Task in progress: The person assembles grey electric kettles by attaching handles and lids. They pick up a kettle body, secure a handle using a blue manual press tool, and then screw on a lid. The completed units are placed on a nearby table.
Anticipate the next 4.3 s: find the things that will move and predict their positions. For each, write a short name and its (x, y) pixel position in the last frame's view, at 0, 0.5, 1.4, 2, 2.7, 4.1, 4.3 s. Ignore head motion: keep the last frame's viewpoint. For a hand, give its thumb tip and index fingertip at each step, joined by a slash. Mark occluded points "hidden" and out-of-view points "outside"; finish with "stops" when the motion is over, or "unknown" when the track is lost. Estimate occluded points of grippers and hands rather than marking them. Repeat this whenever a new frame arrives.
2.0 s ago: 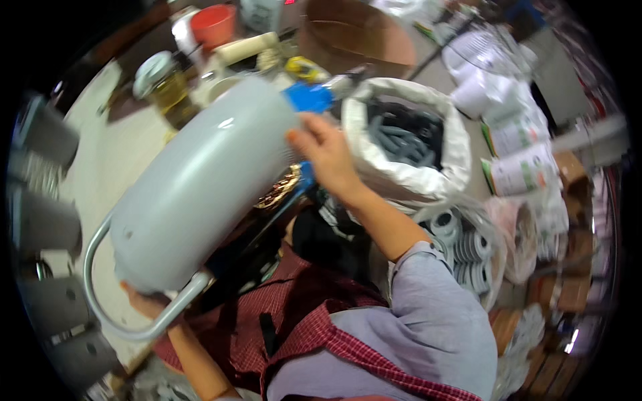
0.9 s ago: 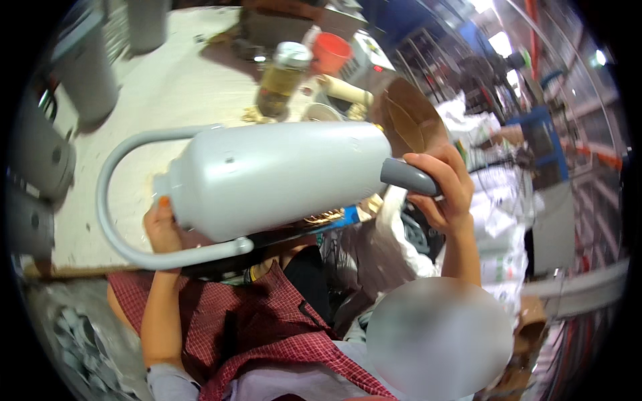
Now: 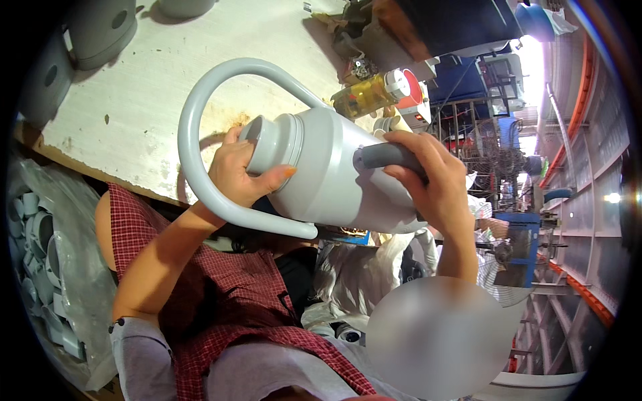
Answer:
grey kettle body with loop handle: (331, 170) (330, 171) (342, 170) (152, 170) (170, 177) (141, 181) (145, 165)
dark grey side handle: (393, 156) (390, 158) (388, 140) (93, 60) (122, 92) (60, 73) (63, 56)
left hand: (294, 175)/(279, 159) (296, 175)/(279, 160) (269, 142)/(266, 161) (21, 231)/(34, 198) (41, 232)/(60, 207) (28, 253)/(37, 223) (25, 241)/(34, 213)
right hand: (387, 168)/(396, 137) (380, 170)/(386, 140) (357, 156)/(379, 128) (341, 209)/(340, 205) (344, 211)/(342, 205) (318, 210)/(318, 202) (312, 207)/(311, 203)

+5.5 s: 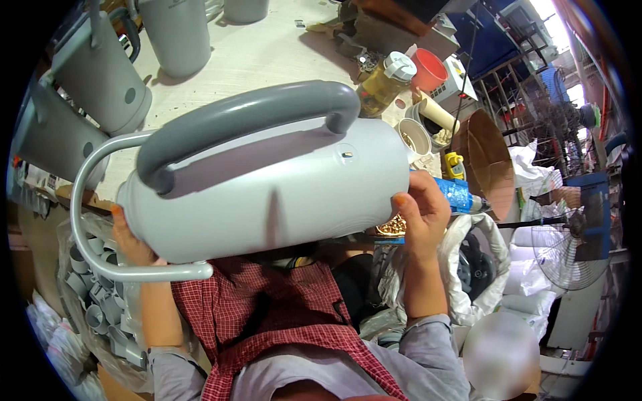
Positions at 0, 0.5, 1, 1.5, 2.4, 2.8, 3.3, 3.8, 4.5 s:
grey kettle body with loop handle: (266, 190) (270, 192) (262, 187) (233, 186) (145, 150) (165, 217) (212, 239) (170, 251) (92, 216)
dark grey side handle: (241, 112) (249, 120) (256, 105) (234, 109) (134, 135) (98, 150) (149, 180) (83, 211) (106, 171)
round grey screw-on lid: hidden hidden hidden hidden hidden hidden (368, 313) (239, 303) (189, 195)
left hand: (112, 209)/(139, 195) (130, 200)/(157, 196) (122, 193)/(149, 199) (114, 198)/(131, 184) (107, 228)/(111, 202) (108, 253)/(115, 234) (117, 280)/(122, 264) (89, 326)/(92, 308) unknown
right hand: (394, 195)/(396, 181) (389, 190)/(399, 165) (349, 149)/(345, 115) (338, 160)/(342, 124) (396, 321)/(400, 320) (394, 353)/(403, 349) (338, 342)/(379, 300) (262, 348)/(253, 293) (152, 128)/(161, 145)

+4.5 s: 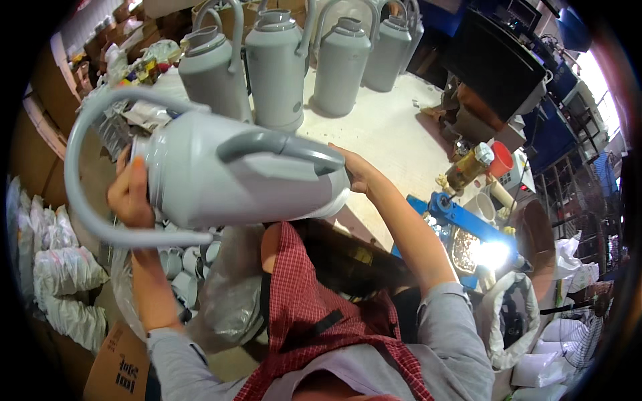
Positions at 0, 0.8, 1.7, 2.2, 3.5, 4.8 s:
grey kettle body with loop handle: (236, 172) (244, 100) (249, 102) stops
dark grey side handle: (281, 146) (294, 77) stops
round grey screw-on lid: (336, 195) (259, 151) (270, 150) stops
grey kettle body with loop handle: (340, 70) (363, 89) (341, 274) (348, 286) (346, 274) (322, 312)
left hand: (136, 162)/(146, 176) (240, 9)/(233, 8) (291, 257)/(299, 247) (292, 322)/(290, 293) (353, 281)/(352, 284) (277, 361)/(265, 346)
right hand: (329, 138)/(319, 153) (393, 30)/(396, 31) (457, 252)/(458, 250) (468, 253)/(469, 250) (451, 190)/(455, 191) (250, 231)/(253, 221)

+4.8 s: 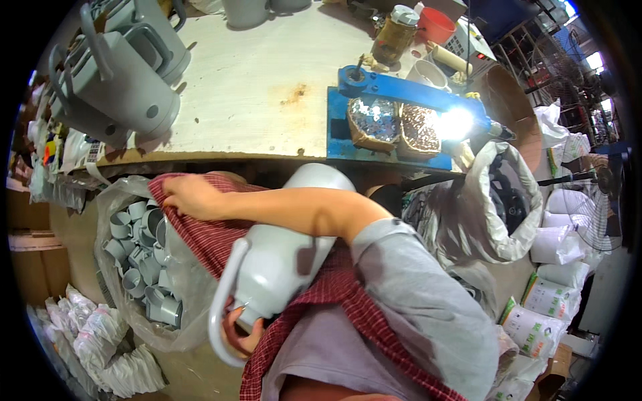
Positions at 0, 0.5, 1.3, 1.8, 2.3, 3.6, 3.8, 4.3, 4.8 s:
grey kettle body with loop handle: (286, 249) (227, 239) (241, 159) (252, 147) (377, 82) (357, 97) (362, 102) (384, 93) (363, 83)
dark grey side handle: hidden hidden hidden hidden hidden hidden (519, 174) (444, 54) (385, 48)
left hand: (257, 320)/(235, 310) (134, 298)/(131, 270) (139, 202)/(149, 190) (142, 187)/(151, 173) (274, 77)/(270, 69) (250, 92)/(250, 89) (254, 90)/(266, 89) (320, 112)/(313, 101) (334, 109)/(323, 86)
right hand: (173, 203)/(174, 192) (363, 127)/(360, 119) (394, 105)/(391, 92) (382, 72)/(373, 51) (470, 120)/(469, 111) (491, 220)/(494, 208) (515, 194)/(523, 176) (438, 70)/(437, 37) (379, 64)/(377, 39)

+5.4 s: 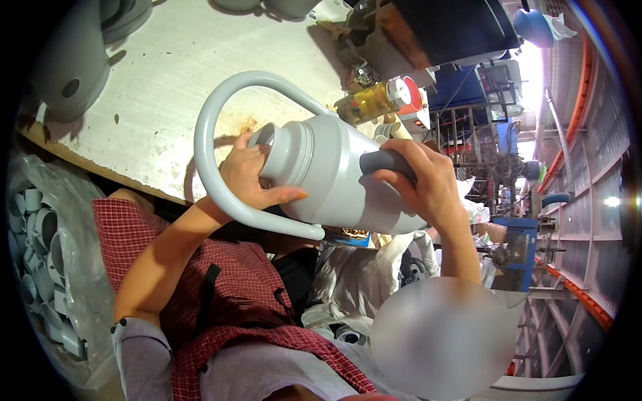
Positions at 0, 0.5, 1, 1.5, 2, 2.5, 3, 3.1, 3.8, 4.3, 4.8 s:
grey kettle body with loop handle: (341, 175) (347, 173) (257, 169) (185, 167) (165, 160) (171, 154) (167, 158) (166, 166) (184, 175) (262, 178) (283, 172)
dark grey side handle: (391, 161) (391, 158) (275, 52) (100, 41) (65, 55) (69, 46) (69, 51) (68, 56) (125, 61) (213, 46) (251, 75)
left hand: (302, 199)/(288, 157) (295, 168)/(286, 161) (85, 163)/(119, 145) (45, 239)/(54, 200) (39, 249)/(46, 214) (49, 231)/(52, 204) (50, 240)/(48, 211) (47, 249)/(49, 214) (42, 222)/(59, 194) (60, 188)/(90, 160) (100, 154)/(133, 145)
right hand: (378, 176)/(390, 149) (371, 175)/(390, 151) (371, 239)/(376, 233) (353, 218)/(350, 211) (360, 209)/(363, 204) (370, 167)/(369, 159) (347, 196)/(359, 179) (330, 212)/(334, 199) (376, 174)/(386, 167) (374, 207)/(385, 189) (373, 208)/(380, 200)

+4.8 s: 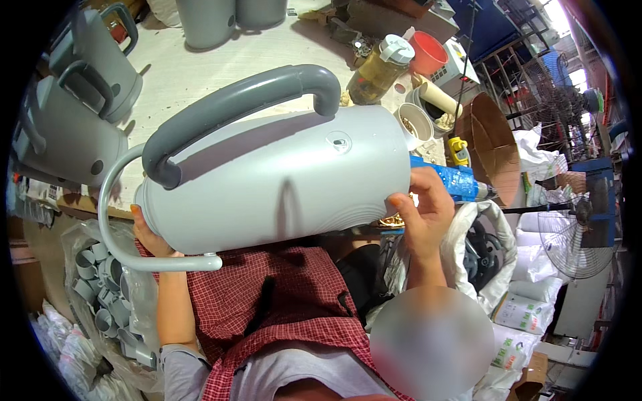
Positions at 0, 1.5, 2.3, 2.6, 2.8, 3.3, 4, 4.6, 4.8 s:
grey kettle body with loop handle: (276, 180) (263, 174) (202, 159) (166, 186) (160, 206) (210, 261) (200, 264) (138, 278) (123, 290)
dark grey side handle: (236, 98) (162, 142) (198, 75) (155, 131) (140, 157) (122, 197) (138, 214) (74, 251) (72, 222)
round grey screw-on lid: hidden hidden (387, 365) (387, 365) (369, 358) (412, 306) (324, 306) (222, 190) (200, 211)
left hand: (131, 208)/(157, 193) (123, 189)/(148, 191) (113, 192)/(116, 173) (133, 219)/(132, 194) (136, 231)/(141, 208) (113, 285)/(121, 267) (107, 331)/(109, 312) (89, 349)/(88, 328) (79, 342)/(85, 326)
right hand: (390, 193)/(397, 181) (335, 135)/(333, 94) (303, 146)/(317, 109) (410, 325)/(417, 319) (382, 361)/(380, 368) (391, 317)/(423, 282) (318, 313)/(310, 261) (247, 328)/(196, 208) (212, 251)/(211, 199)

